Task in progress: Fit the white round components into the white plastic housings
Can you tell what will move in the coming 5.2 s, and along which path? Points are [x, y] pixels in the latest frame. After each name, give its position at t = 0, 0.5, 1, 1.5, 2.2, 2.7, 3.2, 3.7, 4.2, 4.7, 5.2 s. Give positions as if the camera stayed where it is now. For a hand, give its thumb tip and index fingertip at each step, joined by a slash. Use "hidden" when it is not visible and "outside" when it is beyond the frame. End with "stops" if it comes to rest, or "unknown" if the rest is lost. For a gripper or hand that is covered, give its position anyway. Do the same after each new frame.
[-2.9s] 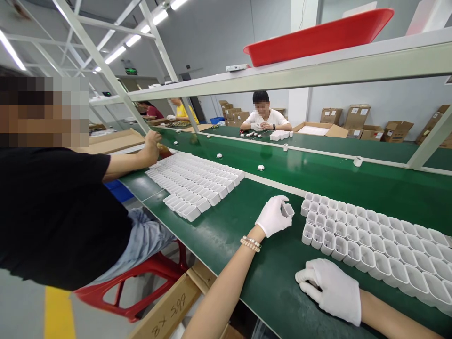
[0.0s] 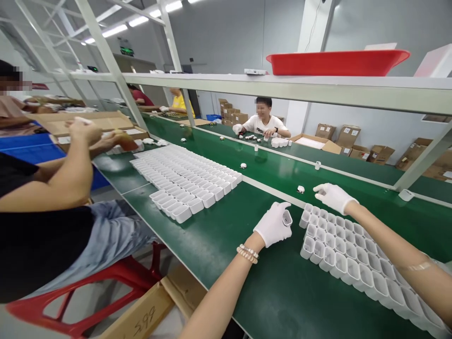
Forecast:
white plastic housing: [287, 218] [278, 214] [288, 219] [294, 231] [294, 232] [297, 233] [298, 229] [313, 240] [334, 200] [347, 205] [361, 212]
white round component: [301, 189] [297, 190] [309, 206] [304, 230] [300, 228] [301, 230] [302, 226] hidden hidden hidden hidden
white plastic housing: [304, 219] [304, 219] [304, 219] [304, 219] [304, 219] [304, 219] [304, 219] [304, 219] [304, 219] [305, 211] [292, 213]
white round component: [243, 166] [243, 166] [243, 166] [243, 166] [243, 166] [243, 166] [243, 166] [243, 166] [243, 166] [243, 166] [305, 191]
left hand: [286, 229]/[290, 206] [287, 225]/[289, 215] [290, 230]/[295, 216] [295, 239]/[294, 232] [298, 239]/[294, 235] [300, 240]/[295, 237] [302, 238]/[299, 232] [320, 270]/[312, 253] [300, 228]/[300, 212] [300, 223]/[300, 228] [296, 218]/[295, 209]
right hand: [315, 197]/[313, 194] [301, 184]/[300, 182] [316, 218]/[316, 201] [306, 248]/[299, 232] [307, 247]/[300, 232] [306, 248]/[301, 245] [295, 252]/[297, 235] [306, 247]/[305, 249] [330, 202]/[329, 194] [319, 194]/[321, 191] [311, 192]/[311, 190]

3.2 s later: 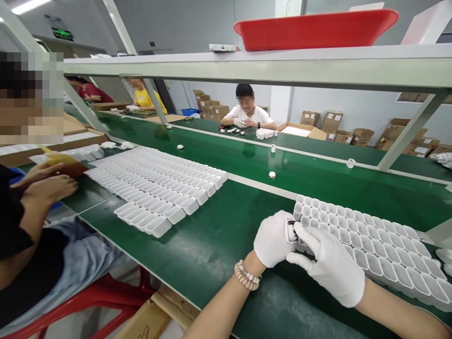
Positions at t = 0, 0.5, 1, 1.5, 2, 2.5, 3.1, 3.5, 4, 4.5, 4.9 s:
white plastic housing: [290, 233] [309, 242] [327, 190] [341, 195] [357, 200] stops
white plastic housing: [297, 211] [297, 211] [297, 211] [297, 203] [285, 207] [289, 210] [293, 217] [293, 217] [293, 219] [296, 222] [302, 224]
white round component: [272, 174] [272, 174] [272, 174] [272, 174] [297, 184] [306, 200] [334, 246] [326, 244] [323, 244] [322, 240] [336, 238]
left hand: [296, 233]/[293, 227] [318, 264]/[309, 247] [294, 222]/[293, 205] [294, 216]/[294, 222] [289, 212]/[287, 203] [288, 219]/[291, 202] [296, 224]/[299, 206] [295, 225]/[300, 206] [296, 227]/[302, 208] [296, 229]/[304, 209] [303, 234]/[305, 212]
right hand: [291, 252]/[290, 232] [302, 243]/[300, 246] [322, 191]/[320, 182] [310, 183]/[311, 179] [301, 182]/[301, 180] [307, 197]/[304, 183] [312, 225]/[306, 207] [310, 226]/[302, 207] [308, 227]/[299, 213] [304, 233]/[299, 210] [303, 229]/[304, 229]

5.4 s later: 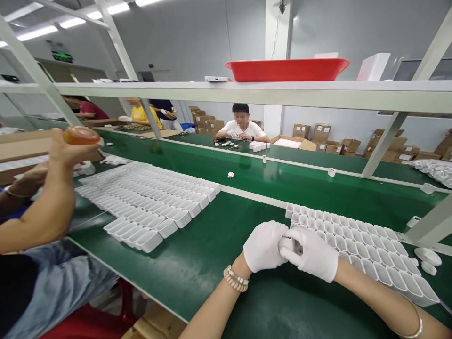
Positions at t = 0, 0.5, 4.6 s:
white plastic housing: [288, 245] [296, 222] hidden
white round component: [231, 175] [231, 175] [288, 194]
left hand: [287, 247]/[287, 239] [287, 236]/[288, 218] [279, 222]/[277, 217]
right hand: [286, 248]/[287, 252] [295, 222]/[291, 218] [287, 184]/[288, 183]

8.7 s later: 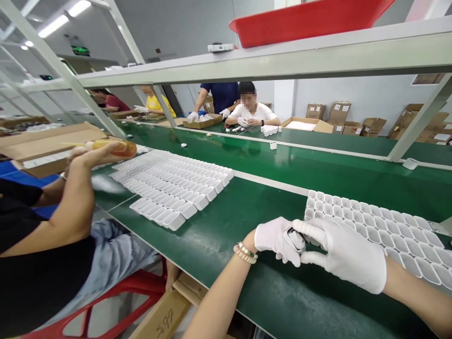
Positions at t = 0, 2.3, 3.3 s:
white plastic housing: [293, 240] [303, 255] [307, 216]
left hand: [295, 264]/[291, 254] [307, 248]/[306, 249] [311, 222]/[305, 205]

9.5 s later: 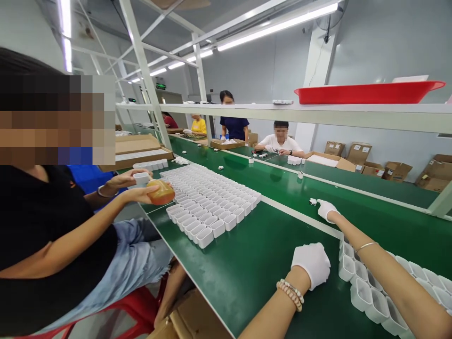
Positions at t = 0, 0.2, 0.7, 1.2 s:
white round component: [313, 201] [315, 202] [329, 206] [379, 219]
left hand: [323, 265]/[320, 258] [323, 267]/[320, 258] [320, 263]/[317, 258] [327, 253]/[320, 252]
right hand: [315, 207]/[315, 204] [315, 207]/[316, 205] [321, 207]/[322, 205] [329, 215]/[328, 207]

